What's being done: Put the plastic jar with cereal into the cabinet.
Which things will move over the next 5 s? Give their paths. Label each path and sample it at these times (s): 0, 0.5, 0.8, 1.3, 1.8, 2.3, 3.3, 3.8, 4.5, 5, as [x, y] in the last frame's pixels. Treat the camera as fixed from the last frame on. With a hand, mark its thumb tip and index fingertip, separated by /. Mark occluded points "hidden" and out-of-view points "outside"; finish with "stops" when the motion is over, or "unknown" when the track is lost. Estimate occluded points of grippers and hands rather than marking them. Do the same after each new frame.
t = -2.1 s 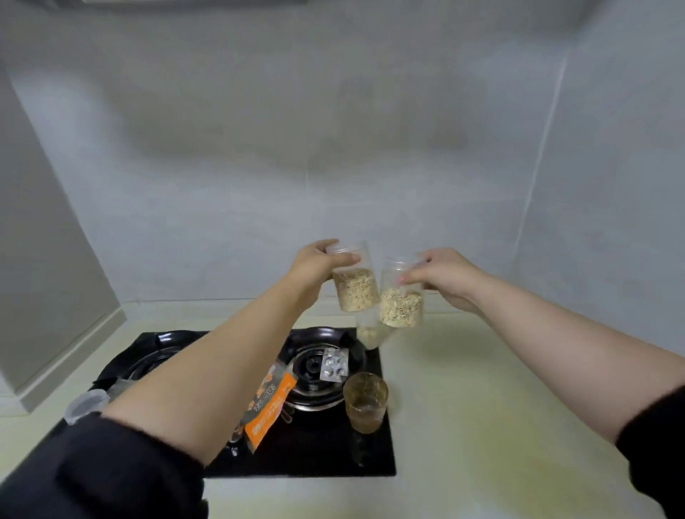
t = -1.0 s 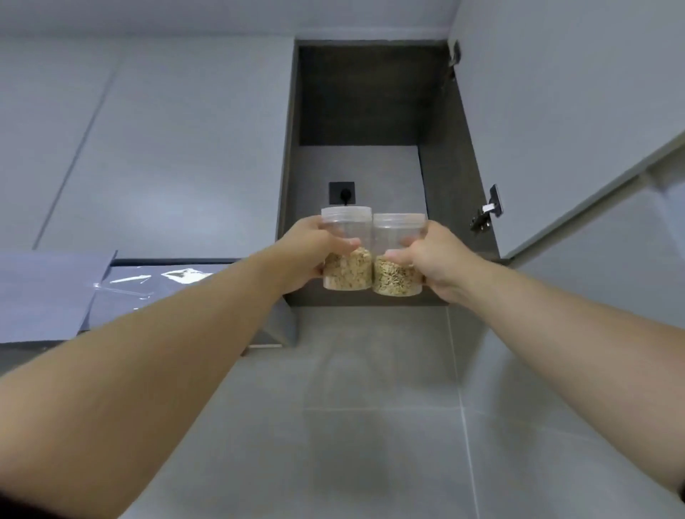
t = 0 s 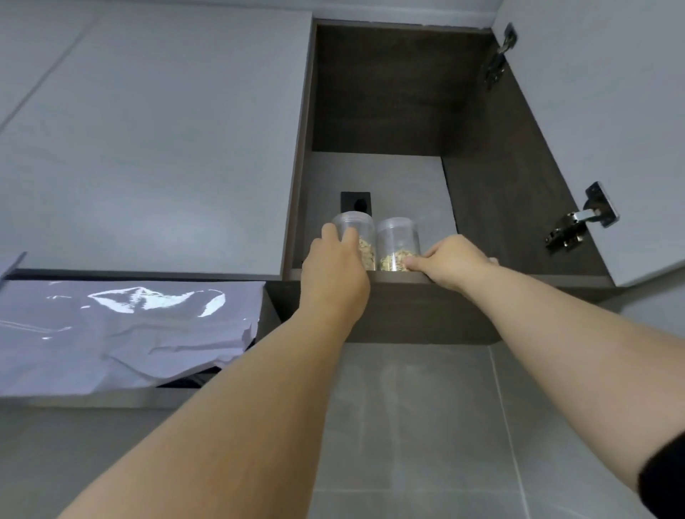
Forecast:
clear plastic cereal jar: [356, 240] [323, 249] stops
clear plastic cereal jar: [397, 245] [367, 246] stops
clear plastic cereal jar: hidden hidden hidden hidden hidden hidden outside outside [426, 327] [350, 220]
clear plastic cereal jar: outside outside outside outside outside outside outside hidden [546, 349] [474, 213]
left hand: [349, 258]/[351, 245] [346, 280]/[337, 252] [361, 346]/[361, 309] outside unknown
right hand: [400, 251]/[420, 271] [410, 272]/[387, 272] [432, 346]/[414, 311] outside unknown

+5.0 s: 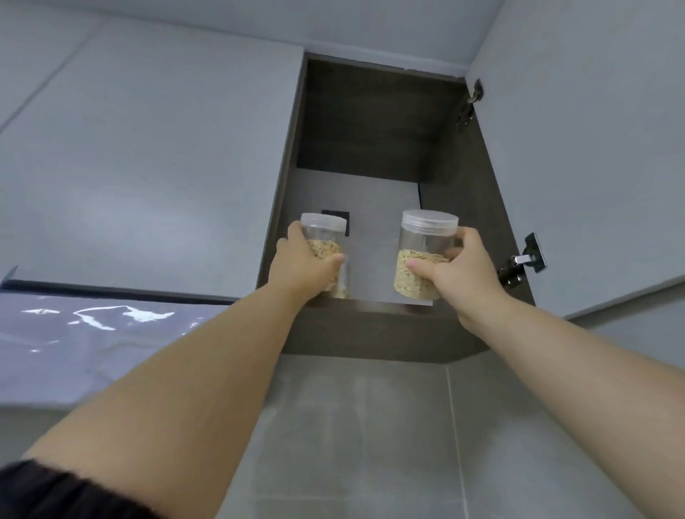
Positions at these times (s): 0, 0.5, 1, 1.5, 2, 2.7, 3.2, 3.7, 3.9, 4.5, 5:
clear plastic cereal jar: [322, 248] [325, 257] [322, 267] stops
clear plastic cereal jar: [425, 255] [364, 271] stops
left hand: [343, 254]/[307, 225] [326, 261]/[306, 245] [342, 292]/[329, 259] outside unknown
right hand: [406, 259]/[440, 228] [368, 269]/[385, 287] [378, 290]/[392, 272] outside unknown

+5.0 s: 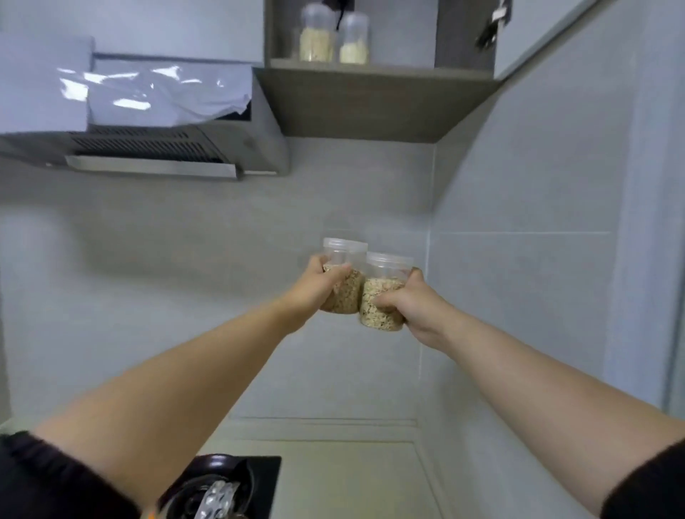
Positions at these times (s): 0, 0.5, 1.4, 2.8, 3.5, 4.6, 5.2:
clear plastic cereal jar: [342, 276] [345, 103] [396, 28] hidden outside hidden hidden
clear plastic cereal jar: [384, 292] [397, 124] [434, 41] [440, 25] [440, 25] hidden hidden
grey cabinet door: [541, 27] [541, 27] [541, 27] outside outside outside outside
left hand: [349, 267]/[330, 255] [366, 116]/[347, 98] [408, 31]/[386, 41] outside [403, 19]/outside [327, 81]/[335, 24] [319, 113]/[329, 54]
right hand: [371, 302]/[390, 275] [373, 132]/[408, 107] [429, 43]/[442, 59] outside outside [394, 101]/[382, 31] [378, 119]/[372, 54]

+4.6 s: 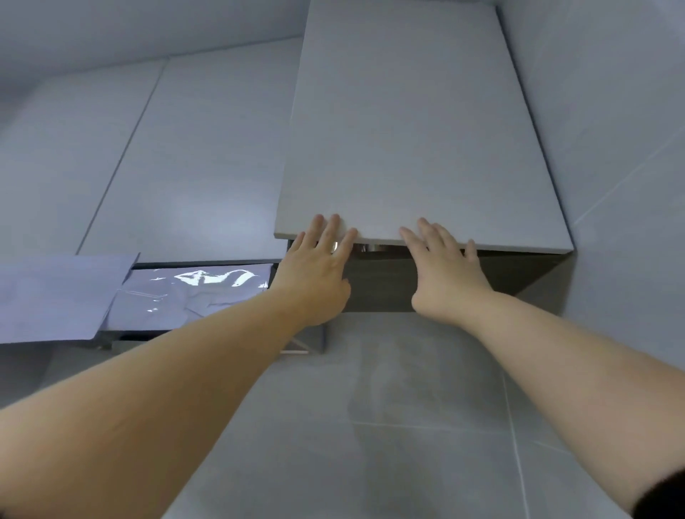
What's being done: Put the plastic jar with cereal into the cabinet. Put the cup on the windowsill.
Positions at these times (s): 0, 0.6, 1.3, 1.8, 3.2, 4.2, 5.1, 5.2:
grey cabinet door: [417, 128] [429, 169] [400, 256] hidden hidden hidden hidden hidden
left hand: [347, 273]/[353, 221] [345, 300]/[353, 245] [231, 510]/[250, 440] outside outside outside outside outside
right hand: [428, 287]/[405, 222] [413, 304]/[398, 241] outside/[285, 444] outside outside outside unknown

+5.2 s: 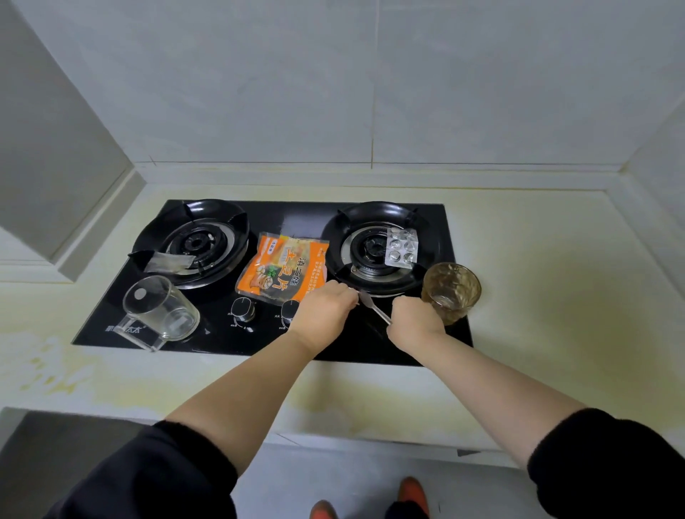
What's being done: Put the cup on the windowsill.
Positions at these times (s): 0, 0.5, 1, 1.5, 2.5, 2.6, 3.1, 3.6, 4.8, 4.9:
amber glass cup: [451, 292] [451, 292] [443, 299] [312, 270] [172, 291] [133, 309] outside outside outside outside
clear mug with handle: [159, 310] [159, 310] [159, 310] [159, 310] [140, 321] [98, 344] outside outside outside outside
small clear plastic spoon: [376, 308] [453, 282] hidden hidden hidden hidden hidden hidden hidden hidden
small clear plastic fork: hidden hidden [370, 297] [214, 249] [123, 306] [77, 336] outside hidden hidden outside
left hand: [342, 312]/[348, 311] [374, 268]/[374, 273] [366, 269]/[367, 273] [197, 243]/[198, 240] [149, 318]/[125, 279] [110, 344]/[80, 299] outside outside outside outside
right hand: [398, 324]/[398, 321] [473, 265]/[461, 258] [427, 307]/[423, 267] [287, 280]/[285, 241] [139, 304]/[138, 258] [101, 326]/[97, 277] outside outside outside outside

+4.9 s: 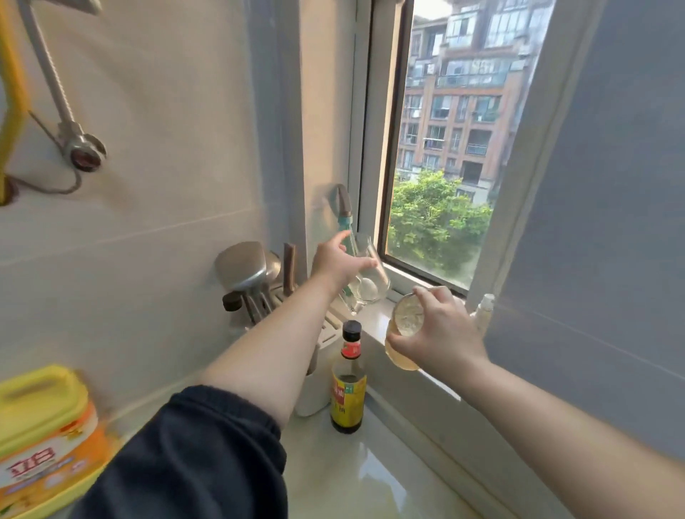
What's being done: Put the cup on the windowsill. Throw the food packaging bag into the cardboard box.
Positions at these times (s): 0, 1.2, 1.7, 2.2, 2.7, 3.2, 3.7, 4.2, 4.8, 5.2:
amber glass cup: [409, 332] [401, 306] [401, 302] [401, 302] hidden hidden hidden hidden hidden hidden
clear mug with handle: [364, 274] [370, 282] [371, 286] [371, 286] hidden hidden hidden hidden hidden hidden
left hand: [378, 259]/[349, 229] [366, 279]/[356, 249] [362, 276]/[365, 256] outside unknown
right hand: [386, 327]/[411, 280] [390, 310]/[426, 284] [403, 307]/[414, 281] outside unknown

